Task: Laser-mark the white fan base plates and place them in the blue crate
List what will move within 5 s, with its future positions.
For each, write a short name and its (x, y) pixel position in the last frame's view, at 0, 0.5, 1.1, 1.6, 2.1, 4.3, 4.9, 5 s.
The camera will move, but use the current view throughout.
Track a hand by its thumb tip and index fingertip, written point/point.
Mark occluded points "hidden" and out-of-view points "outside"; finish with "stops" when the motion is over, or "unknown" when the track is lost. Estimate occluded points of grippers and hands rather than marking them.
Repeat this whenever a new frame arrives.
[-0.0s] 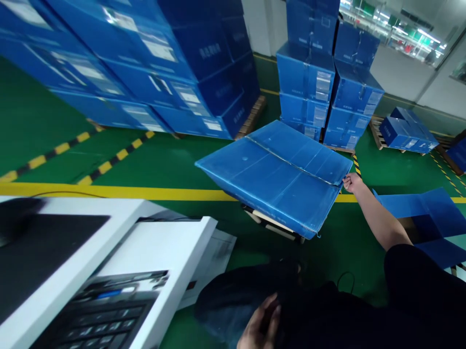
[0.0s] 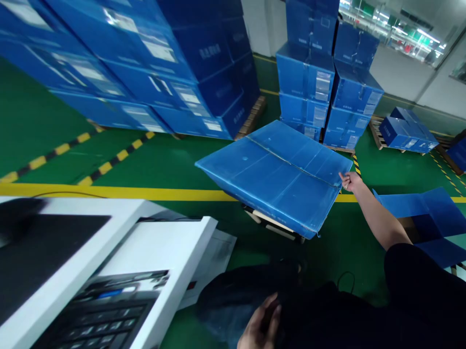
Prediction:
blue corrugated plastic crate: (277, 177) (274, 183) (278, 182) (278, 182) (278, 182) (287, 186) (278, 179) (281, 181)
cream utility knife: hidden hidden hidden (343, 192) (259, 225) hidden (245, 138) (250, 140)
left hand: (277, 310)/(275, 296) (267, 323)/(267, 308) (265, 324)/(268, 307) (264, 320)/(268, 302) (267, 246)/(263, 227) unknown
right hand: (341, 168)/(339, 172) (336, 178)/(337, 181) (339, 175)/(339, 178) (334, 175)/(333, 179) (242, 214)/(246, 215) (251, 123)/(244, 124) (260, 146)/(259, 147) (266, 149)/(263, 149)

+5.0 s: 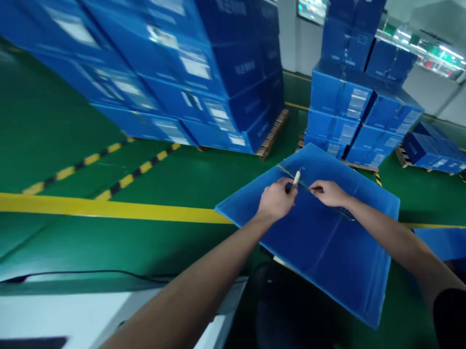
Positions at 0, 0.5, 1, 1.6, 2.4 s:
blue corrugated plastic crate: (320, 225) (311, 211) (315, 214) (315, 214) (324, 219)
cream utility knife: (296, 181) (341, 226) (342, 237) (372, 233) hidden
left hand: (295, 188)/(296, 188) (342, 229)/(338, 225) (344, 244)/(338, 238) (372, 234)/(369, 230) (360, 208)/(356, 213)
right hand: (311, 191)/(308, 191) (395, 273)/(391, 260) (393, 257)/(392, 246) (400, 248)/(396, 246) (406, 239)/(398, 242)

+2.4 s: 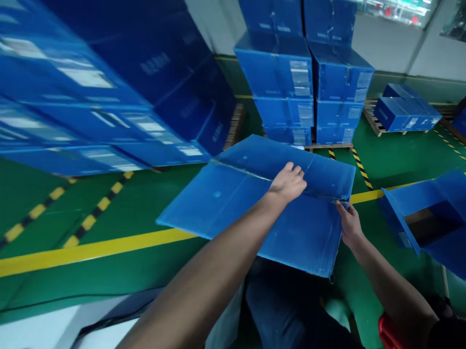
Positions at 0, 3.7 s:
blue corrugated plastic crate: (269, 202) outside
left hand: (299, 182)/(297, 188) outside
right hand: (337, 200)/(338, 204) outside/(253, 348)

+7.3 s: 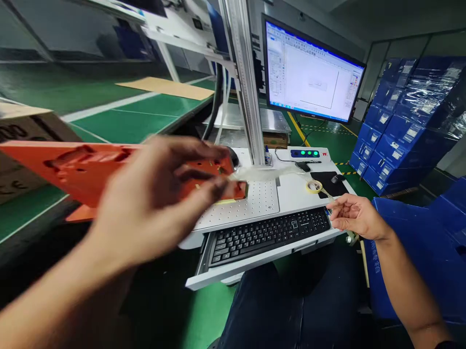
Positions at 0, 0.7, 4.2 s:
strip of clear packing tape: (273, 176) (282, 241) hidden
left hand: (233, 186)/(217, 156) (270, 259)/(281, 252) unknown
right hand: (332, 227)/(328, 210) (319, 217)/(318, 218) (352, 289)/(354, 289)

